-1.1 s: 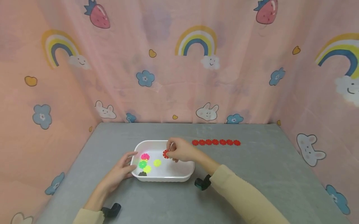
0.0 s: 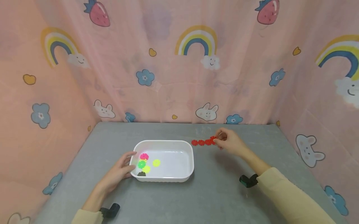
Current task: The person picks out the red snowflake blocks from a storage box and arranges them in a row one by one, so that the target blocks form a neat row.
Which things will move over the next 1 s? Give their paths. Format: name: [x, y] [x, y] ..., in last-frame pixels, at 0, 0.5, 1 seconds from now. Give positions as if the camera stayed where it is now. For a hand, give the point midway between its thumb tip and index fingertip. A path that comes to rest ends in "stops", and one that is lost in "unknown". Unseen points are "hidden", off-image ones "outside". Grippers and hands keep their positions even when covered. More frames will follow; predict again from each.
red snowflake block: [214, 140] [234, 137] [244, 142]
right hand: [219, 139] [240, 136] [249, 140]

